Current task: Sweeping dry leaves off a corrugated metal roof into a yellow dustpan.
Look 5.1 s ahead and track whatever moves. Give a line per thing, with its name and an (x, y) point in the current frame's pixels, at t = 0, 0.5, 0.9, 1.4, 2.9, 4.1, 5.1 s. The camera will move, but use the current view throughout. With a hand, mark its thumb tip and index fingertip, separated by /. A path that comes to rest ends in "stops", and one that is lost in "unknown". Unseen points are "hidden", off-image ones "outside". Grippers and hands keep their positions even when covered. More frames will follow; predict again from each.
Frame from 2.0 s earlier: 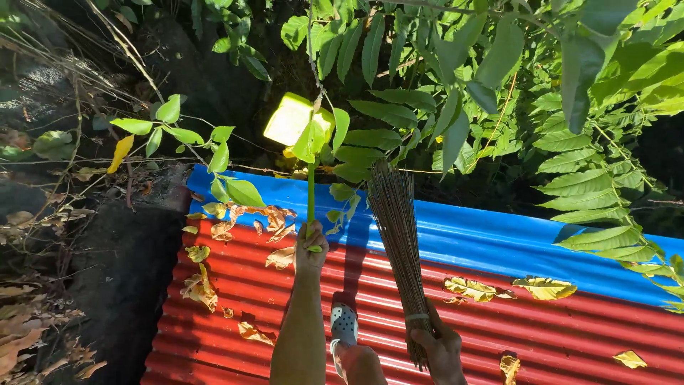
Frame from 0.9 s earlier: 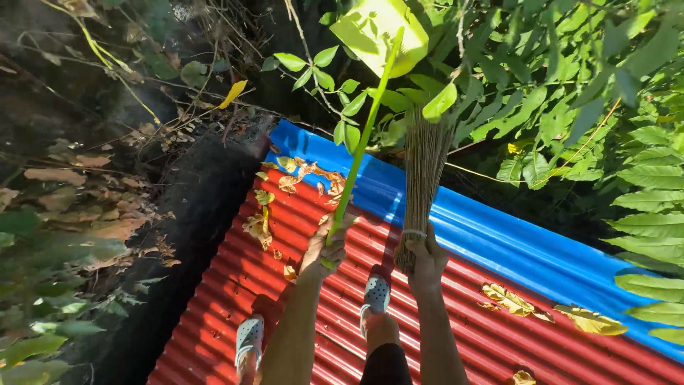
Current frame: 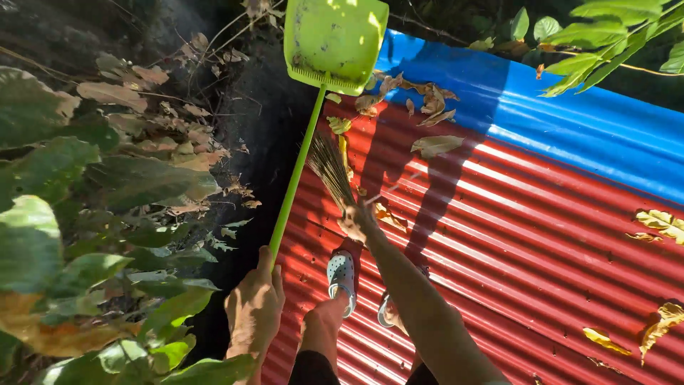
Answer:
yellow-green long-handled dustpan: (333, 45) (332, 81) (336, 60) (329, 84) (340, 147) (337, 135) (335, 129)
brown stick hand broom: (337, 182) (433, 210) (342, 190) (434, 242) (491, 177) (356, 84) (352, 109)
left hand: (277, 270)/(265, 251) (274, 282)/(268, 263) (275, 288)/(268, 265) (273, 294)/(268, 273) (270, 317)/(268, 286) (318, 241)/(299, 225) (305, 249)/(294, 226)
right hand: (340, 224)/(346, 213) (449, 267)/(448, 243) (361, 252)/(363, 226) (411, 292)/(426, 271) (479, 241)/(490, 216) (371, 128)/(374, 121) (380, 156)/(381, 147)

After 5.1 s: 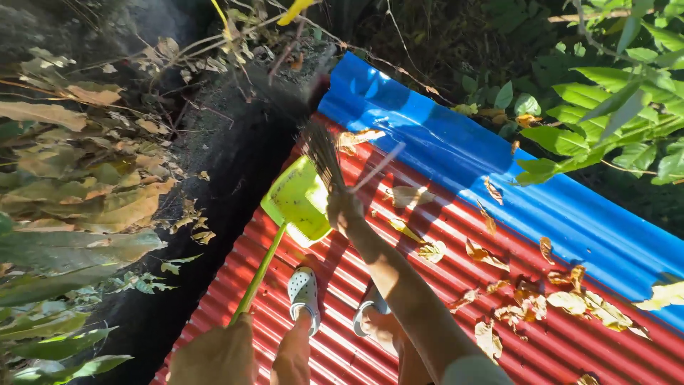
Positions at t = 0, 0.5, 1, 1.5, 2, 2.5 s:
yellow-green long-handled dustpan: (300, 201) (297, 201) (320, 202) (345, 228) (367, 251) (388, 258)
brown stick hand broom: (325, 160) (425, 231) (424, 188) (527, 331) (438, 260) (505, 332)
left hand: (244, 351)/(236, 315) (237, 353)/(227, 313) (233, 355)/(229, 308) (219, 343)/(219, 307) (237, 365)/(233, 322) (229, 381)/(234, 334)
right hand: (346, 216)/(349, 205) (399, 272)/(408, 260) (417, 226)/(422, 220) outside/(512, 376) (424, 318)/(424, 319) outside/(500, 384)

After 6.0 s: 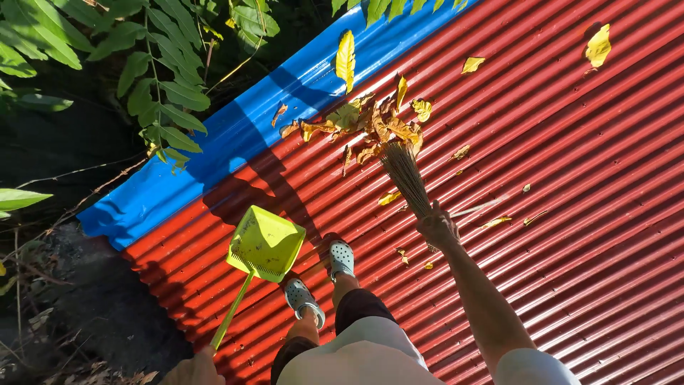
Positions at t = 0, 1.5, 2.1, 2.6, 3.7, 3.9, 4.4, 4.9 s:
yellow-green long-handled dustpan: hidden (318, 132) (298, 131) (280, 136) (278, 140) (278, 141) (265, 129) (256, 133)
brown stick hand broom: (407, 182) (412, 147) (340, 174) (325, 112) (349, 58) (352, 115) (390, 145) (326, 183)
long yellow leaf: (345, 60) (345, 60) (345, 60) (345, 60) (333, 58) (343, 70) (370, 101) (309, 138)
pile of dry leaves: (376, 123) (367, 109) (336, 118) (324, 110) (329, 125) (326, 127) (340, 146) (298, 157)
right hand: (418, 222)/(428, 210) (411, 172)/(419, 164) (333, 208)/(349, 195) (349, 155)/(346, 131) (365, 95)/(371, 82) (377, 139)/(382, 130) (384, 165)/(394, 162) (333, 207)/(335, 206)

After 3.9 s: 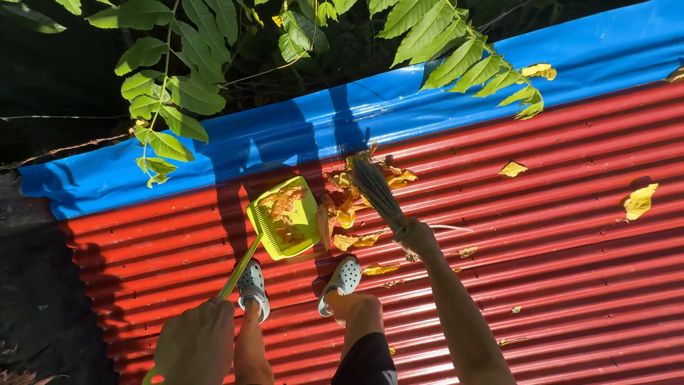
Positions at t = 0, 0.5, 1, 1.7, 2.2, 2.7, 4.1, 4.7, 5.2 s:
yellow-green long-handled dustpan: (285, 218) (276, 217) (262, 221) (272, 225) (258, 237) (265, 245) (249, 250) (267, 187) (77, 104)
brown stick hand broom: (377, 195) (407, 249) (322, 261) (341, 215) (334, 309) (291, 278) (259, 267) (270, 242) (102, 213)
long yellow leaf: (386, 139) (403, 191) (321, 205) (308, 199) (248, 214) (256, 225) (225, 233) (220, 189) (4, 136)
pile of dry leaves: (344, 195) (351, 224) (301, 214) (293, 214) (271, 232) (274, 235) (252, 228) (265, 171) (98, 109)
left hand: (221, 329)/(217, 312) (212, 307)/(212, 296) (201, 306)/(204, 293) (205, 312)/(202, 306) (172, 316)/(176, 303) (176, 338)/(178, 330) (159, 341)/(156, 363) (188, 365)/(194, 376) outside
right hand: (395, 235)/(404, 224) (393, 272)/(404, 267) (320, 296)/(322, 291) (342, 250)/(348, 245) (325, 347)/(331, 332) (271, 301)/(276, 302) (247, 315)/(262, 293) (272, 315)/(291, 281) (160, 297)/(161, 241)

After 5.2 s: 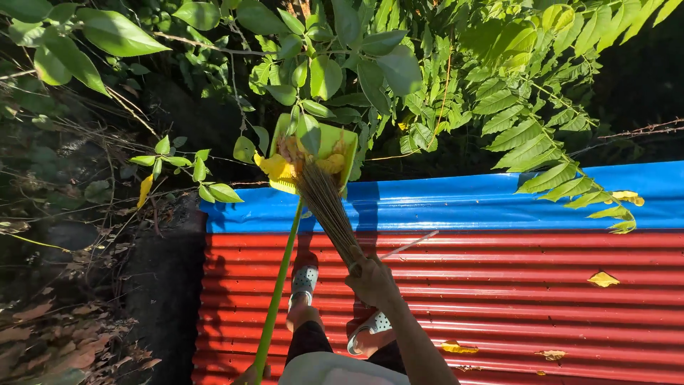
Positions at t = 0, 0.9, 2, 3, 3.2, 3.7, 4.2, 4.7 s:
yellow-green long-handled dustpan: (311, 156) outside (164, 18) (314, 61) (414, 105) (512, 310) (470, 370) outside
brown stick hand broom: (331, 217) (250, 96) (234, 88) (414, 159) (476, 242) outside outside outside
pile of dry leaves: (308, 160) (175, 8) hidden hidden hidden hidden hidden hidden
left hand: (258, 353)/(271, 360) (208, 162)/(183, 145) (209, 164)/(194, 154) (238, 257)/(241, 265) (260, 311)/(258, 312) (372, 347)/(366, 356) outside outside
right hand: (349, 279)/(354, 244) (283, 117)/(277, 117) (250, 125)/(265, 115) (376, 223)/(410, 209) (419, 299)/(454, 283) outside outside outside

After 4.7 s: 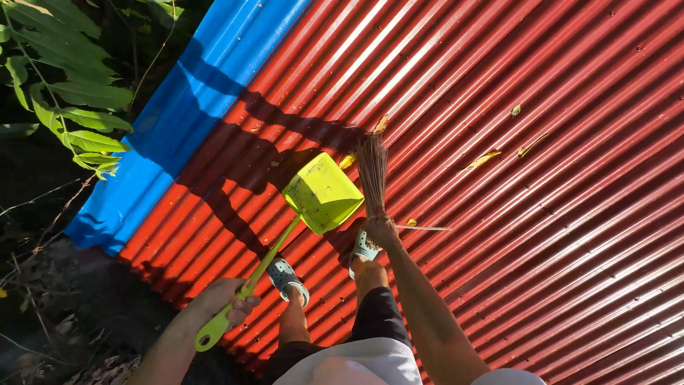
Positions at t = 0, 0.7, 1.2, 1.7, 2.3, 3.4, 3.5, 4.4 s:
yellow-green long-handled dustpan: (323, 194) (274, 218) (251, 226) (222, 235) (208, 234) (333, 283) (334, 278) (275, 291)
brown stick hand broom: (373, 182) (354, 195) (354, 211) (289, 246) (272, 243) (409, 270) (376, 277) (359, 237)
left hand: (248, 282)/(250, 288) (206, 302)/(205, 309) (180, 324)/(182, 331) (164, 319)/(162, 327) (164, 336)/(164, 340) (287, 381)/outside (287, 381)/outside outside
right hand: (365, 221)/(379, 206) (351, 234)/(362, 220) (356, 251)/(372, 232) (302, 284)/(309, 263) (296, 279)/(297, 257) (403, 296)/(406, 288) (383, 311)/(385, 297) (360, 282)/(373, 256)

